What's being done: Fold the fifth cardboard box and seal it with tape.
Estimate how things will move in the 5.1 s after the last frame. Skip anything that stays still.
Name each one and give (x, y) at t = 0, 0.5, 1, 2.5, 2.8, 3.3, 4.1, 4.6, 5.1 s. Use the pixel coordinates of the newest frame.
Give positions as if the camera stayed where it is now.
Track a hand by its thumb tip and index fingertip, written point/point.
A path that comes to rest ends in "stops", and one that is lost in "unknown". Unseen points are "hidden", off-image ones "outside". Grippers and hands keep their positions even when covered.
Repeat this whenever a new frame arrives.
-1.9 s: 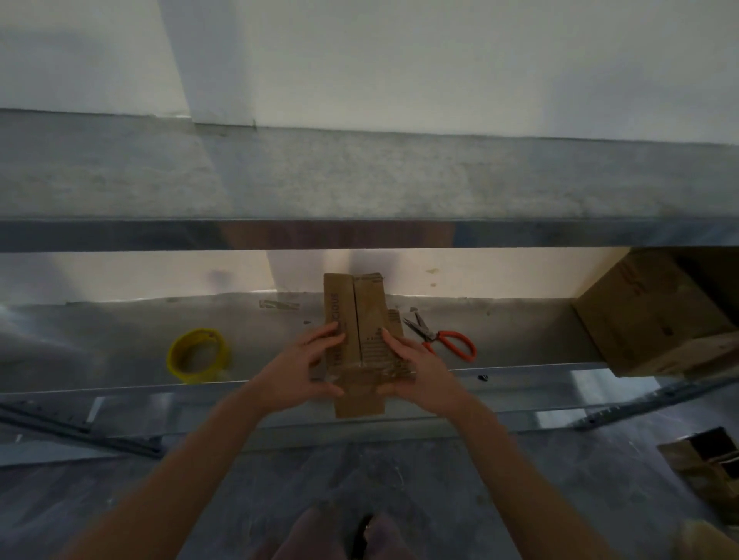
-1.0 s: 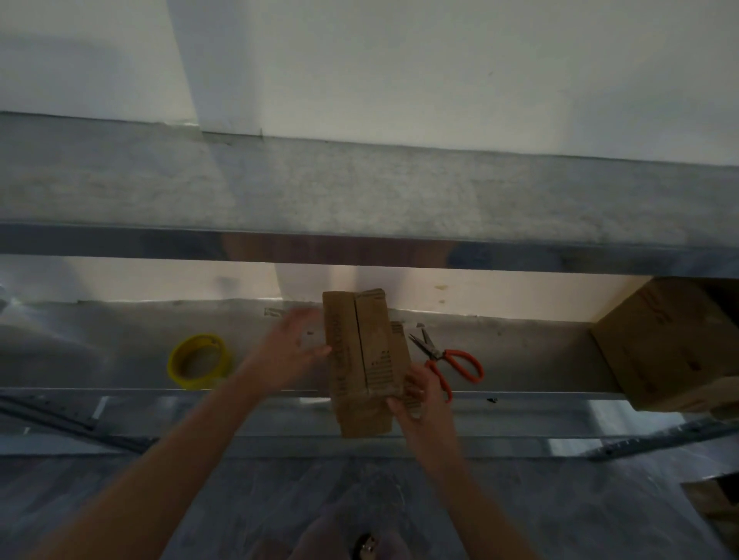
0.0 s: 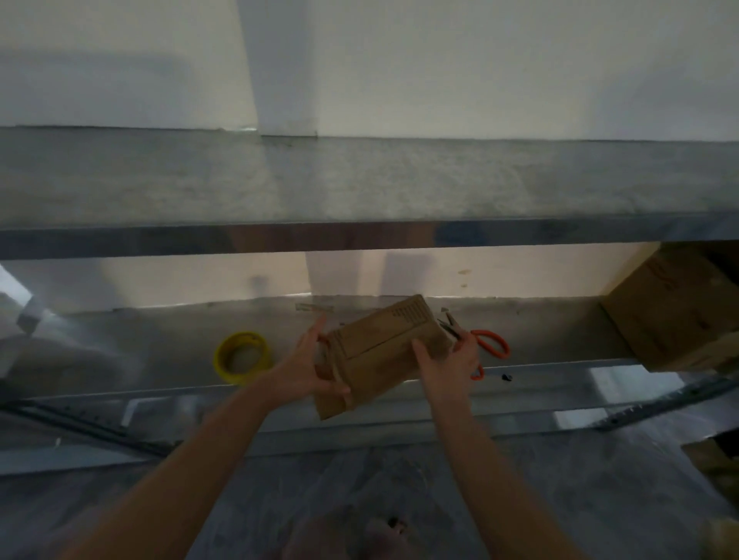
small brown cardboard box: (379, 352) (365, 339) (371, 333) (374, 336) (374, 336) (374, 336) (374, 336) (374, 336) (360, 337)
yellow tape roll: (242, 358) (242, 358) (242, 358) (248, 394) (292, 397) (288, 375) (297, 372) (296, 382) (281, 363)
left hand: (353, 394)/(331, 316) (356, 391)/(332, 334) (361, 364)/(350, 325) (251, 396)/(264, 369) (310, 388)/(309, 365) (316, 381)/(308, 360) (326, 382)/(328, 346) (327, 391)/(332, 344) (300, 362)/(304, 352)
right hand: (414, 342)/(455, 328) (381, 351)/(386, 309) (379, 376)/(394, 320) (304, 389)/(311, 396) (386, 380)/(391, 388) (436, 379)/(438, 384) (403, 373)/(402, 380) (404, 366)/(406, 352) (371, 370)/(381, 335)

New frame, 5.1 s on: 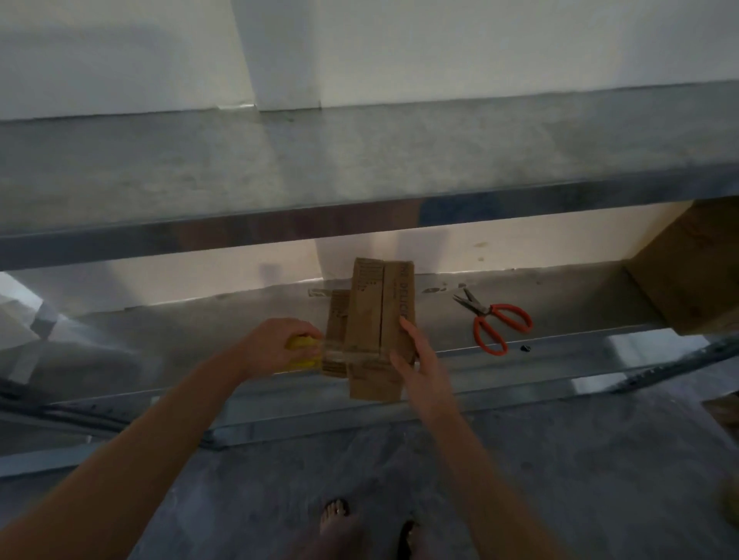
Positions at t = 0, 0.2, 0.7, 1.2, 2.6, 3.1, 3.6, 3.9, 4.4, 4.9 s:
yellow tape roll: (300, 352) (302, 350) (309, 359) (320, 376) (274, 369) (274, 361) (275, 359) (275, 354) (279, 355) (290, 362)
red-handled scissors: (488, 315) (488, 315) (488, 315) (486, 321) (331, 450) (326, 422) (328, 417) (328, 416) (458, 439) (463, 321)
left hand: (319, 350)/(323, 340) (318, 353)/(322, 345) (324, 351)/(325, 347) (328, 363)/(335, 357) (310, 346)/(310, 347) (310, 340)/(309, 342) (313, 340)/(311, 342) (312, 337)/(310, 339) (308, 338)/(309, 340) (307, 343)/(308, 342)
right hand: (393, 353)/(400, 317) (390, 352)/(398, 317) (474, 343)/(479, 321) (494, 323)/(513, 318) (313, 446)/(329, 460) (318, 412)/(315, 432) (319, 416)/(317, 428) (318, 406)/(328, 426) (445, 439)/(472, 438) (462, 325)/(484, 326)

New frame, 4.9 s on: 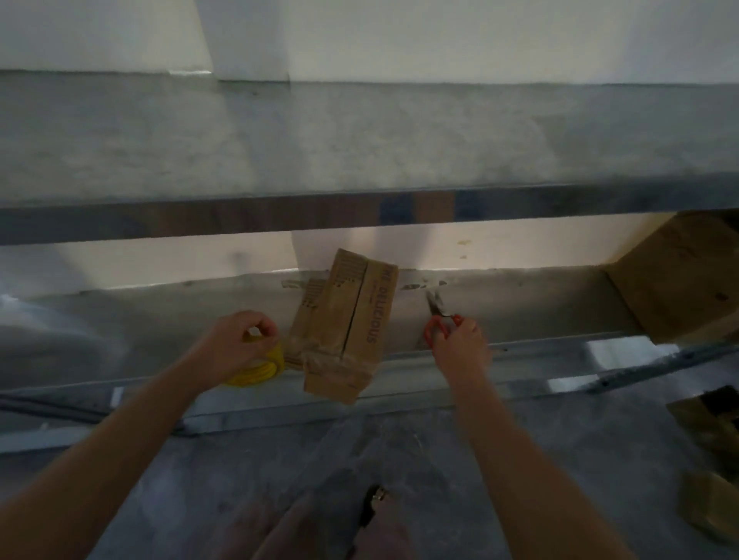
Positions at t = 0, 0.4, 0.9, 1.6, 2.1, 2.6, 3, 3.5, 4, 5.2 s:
yellow tape roll: (253, 360) (251, 365) (252, 357) (255, 360) (189, 335) (205, 341) stops
red-handled scissors: (441, 320) (434, 306) stops
left hand: (273, 340)/(274, 340) (275, 340)/(276, 341) (270, 337)/(273, 337) (275, 339)/(274, 340) (198, 332)/(199, 331) (213, 374)/(216, 369) (219, 384)/(234, 349) (252, 371)/(263, 313) (344, 370)/(308, 328) (336, 352)/(337, 324)
right hand: (439, 324)/(461, 327) (429, 332)/(439, 306) (316, 366)/(342, 328) (292, 347)/(321, 321) (304, 343)/(333, 317) (304, 342)/(333, 317) (307, 347)/(334, 317) (295, 358)/(334, 312) (366, 375)/(391, 335) (378, 356)/(376, 325)

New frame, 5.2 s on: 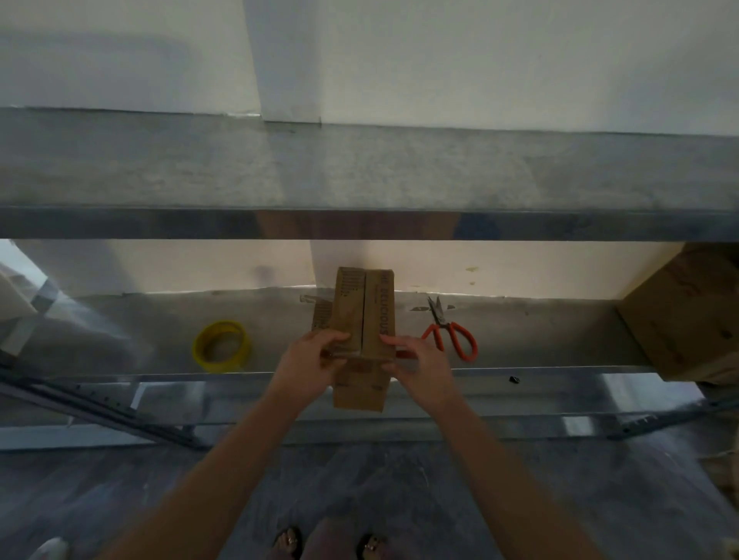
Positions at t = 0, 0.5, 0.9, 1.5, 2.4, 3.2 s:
small brown cardboard box: (361, 326) (359, 329) (345, 337) (360, 333) (648, 367) (667, 311)
left hand: (344, 360)/(347, 334) (355, 350)/(336, 316) (350, 375)/(316, 334) (339, 379)/(313, 330) (557, 392)/(564, 347) (651, 358)/(630, 331)
right hand: (382, 367)/(383, 337) (386, 368)/(390, 369) (383, 358)/(364, 359) (342, 387)/(421, 358) (609, 443)/(713, 414) (677, 358)/(695, 346)

